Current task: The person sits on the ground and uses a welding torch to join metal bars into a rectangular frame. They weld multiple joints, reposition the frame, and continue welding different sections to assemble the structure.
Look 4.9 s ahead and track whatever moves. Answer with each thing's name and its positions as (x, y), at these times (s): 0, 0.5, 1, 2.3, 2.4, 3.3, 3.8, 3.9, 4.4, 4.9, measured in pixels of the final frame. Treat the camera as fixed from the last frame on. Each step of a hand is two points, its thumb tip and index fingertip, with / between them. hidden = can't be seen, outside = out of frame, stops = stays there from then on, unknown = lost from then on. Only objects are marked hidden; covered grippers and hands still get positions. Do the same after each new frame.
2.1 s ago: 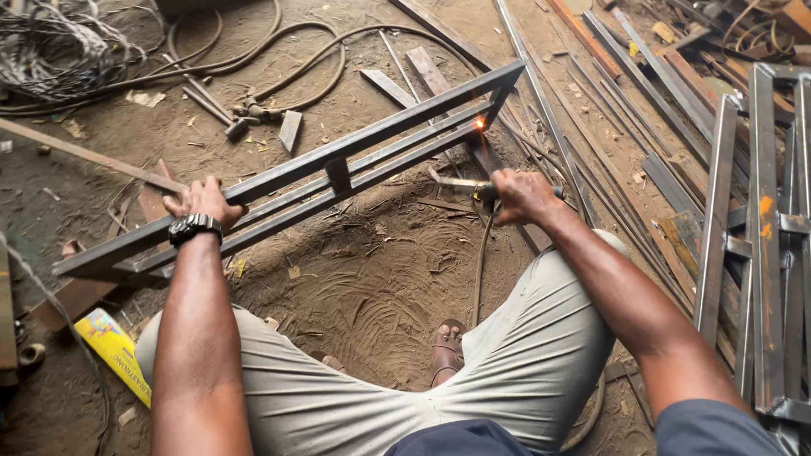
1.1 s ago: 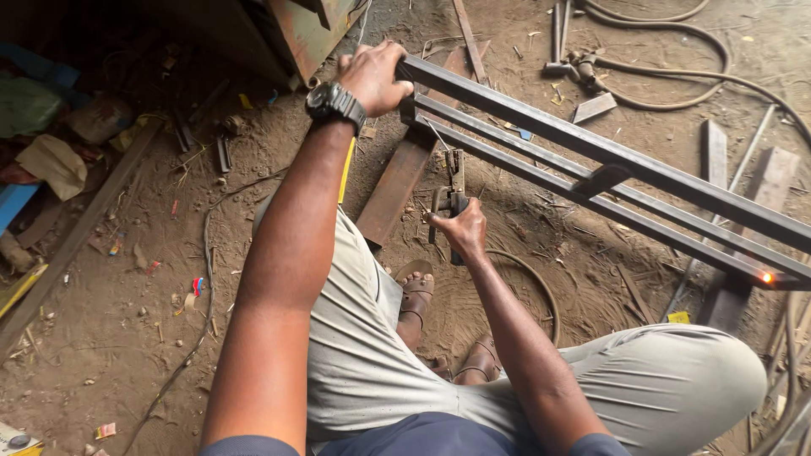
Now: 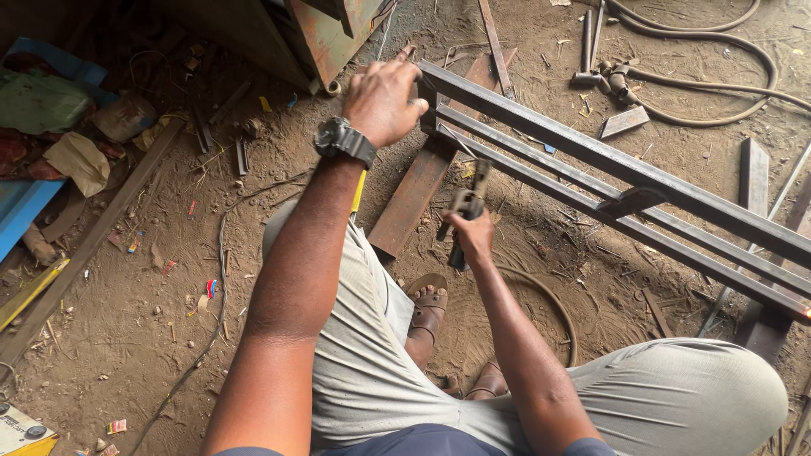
welding electrode holder: (469, 209) (470, 217) (468, 210) (474, 209) (474, 209) (478, 213) (478, 211) (465, 211) (507, 167) (482, 106)
left hand: (423, 106)/(415, 77) (460, 114)/(472, 80) (421, 85)/(419, 50) (433, 98)/(428, 60) (433, 97)/(428, 60) (434, 95)/(429, 57) (436, 85)/(427, 50) (442, 74)/(431, 41) (413, 78)/(373, 85) (461, 126)/(493, 109)
right hand: (443, 212)/(461, 207) (448, 213)/(455, 212) (441, 218)/(458, 214) (451, 216)/(461, 213) (452, 215)/(461, 212) (463, 208)/(461, 215) (459, 213)/(460, 216) (441, 221)/(453, 217) (477, 209)/(503, 183) (466, 151)/(516, 81)

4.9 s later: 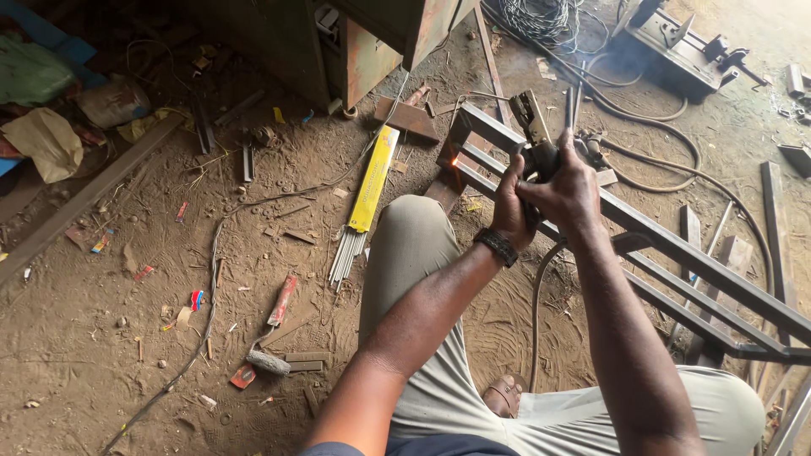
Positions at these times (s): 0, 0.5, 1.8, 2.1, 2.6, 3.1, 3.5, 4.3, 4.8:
right hand: (520, 182)/(567, 129) (513, 184)/(557, 131) (510, 186)/(540, 146) stops

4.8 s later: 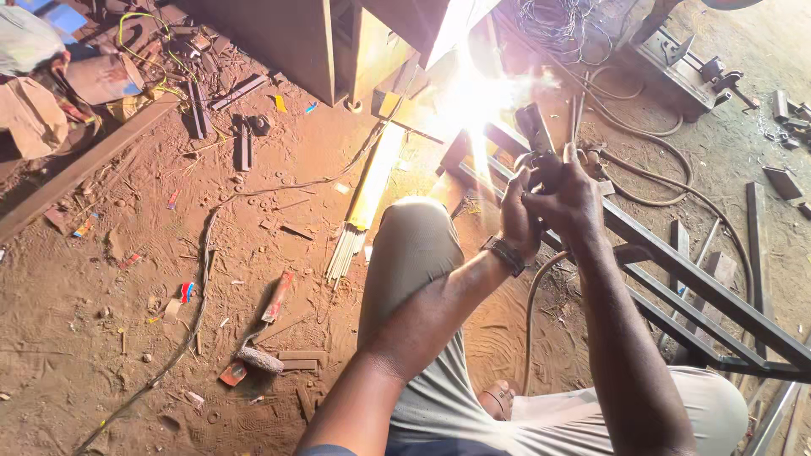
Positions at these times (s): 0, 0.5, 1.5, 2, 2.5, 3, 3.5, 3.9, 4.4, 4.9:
rectangular steel tube frame: (627, 255) (627, 255) (627, 255) (627, 255) (627, 255) (601, 262) (600, 268) (581, 296) (543, 313) (540, 315)
welding electrode holder: (542, 157) (543, 150) (767, 250) outside outside outside outside hidden hidden hidden
left hand: (524, 172)/(535, 162) (518, 163)/(531, 153) (588, 238)/(555, 172) (577, 304)/(571, 245) (569, 259)/(592, 215) (532, 213)/(559, 172) (537, 207)/(539, 194) (492, 272)/(500, 259) (456, 303)/(473, 290) (458, 307)/(471, 291)
right hand: (527, 192)/(553, 155) (522, 184)/(568, 136) (684, 246)/(739, 234) unknown

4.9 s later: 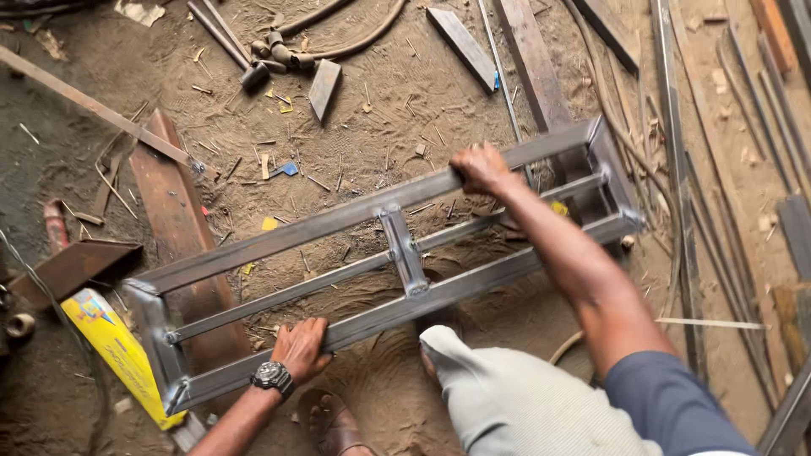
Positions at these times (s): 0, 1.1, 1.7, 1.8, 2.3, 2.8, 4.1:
rectangular steel tube frame: (403, 250) (362, 173) (361, 169) (361, 169) (362, 165) (363, 171) (360, 173)
welding electrode holder: hidden hidden (647, 352) (647, 352) (649, 403) (745, 420) outside
left hand: (327, 352)/(321, 325) (270, 204)/(268, 206) (290, 227)/(271, 183) (281, 222)/(248, 163) (281, 218)/(246, 156) (292, 204)/(216, 143) (231, 217)/(174, 179)
right hand: (463, 176)/(456, 167) (457, 100)/(457, 101) (455, 169)/(479, 131) (470, 223)/(498, 189) (587, 382)/(637, 371) (681, 373)/(746, 371) (710, 194)/(788, 182)

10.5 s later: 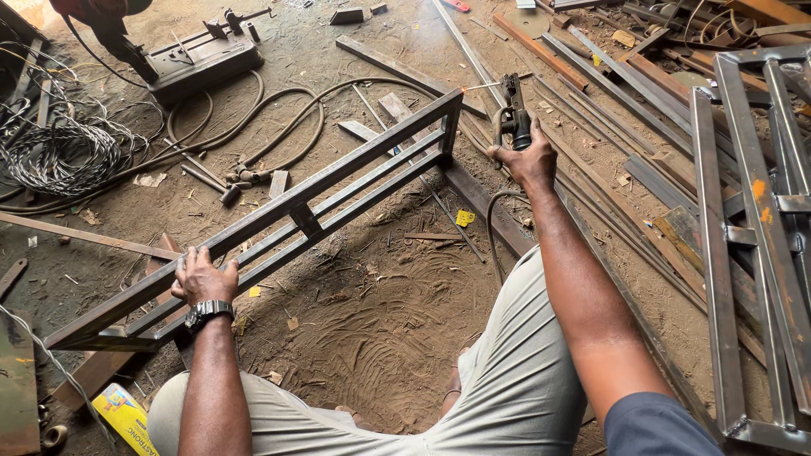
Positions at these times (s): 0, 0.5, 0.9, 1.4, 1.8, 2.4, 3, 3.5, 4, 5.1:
welding electrode holder: (516, 117) (515, 118) (518, 116) (515, 119) (514, 120) (484, 133) (525, 114) (512, 117) stops
right hand: (487, 147)/(542, 113) (489, 152)/(542, 118) (488, 144)/(544, 116) (485, 146)/(541, 117) (485, 148)/(539, 119) (481, 167)/(509, 117) (497, 145)/(539, 117) (481, 149)/(537, 116) (481, 151)/(535, 117) (481, 144)/(538, 114)

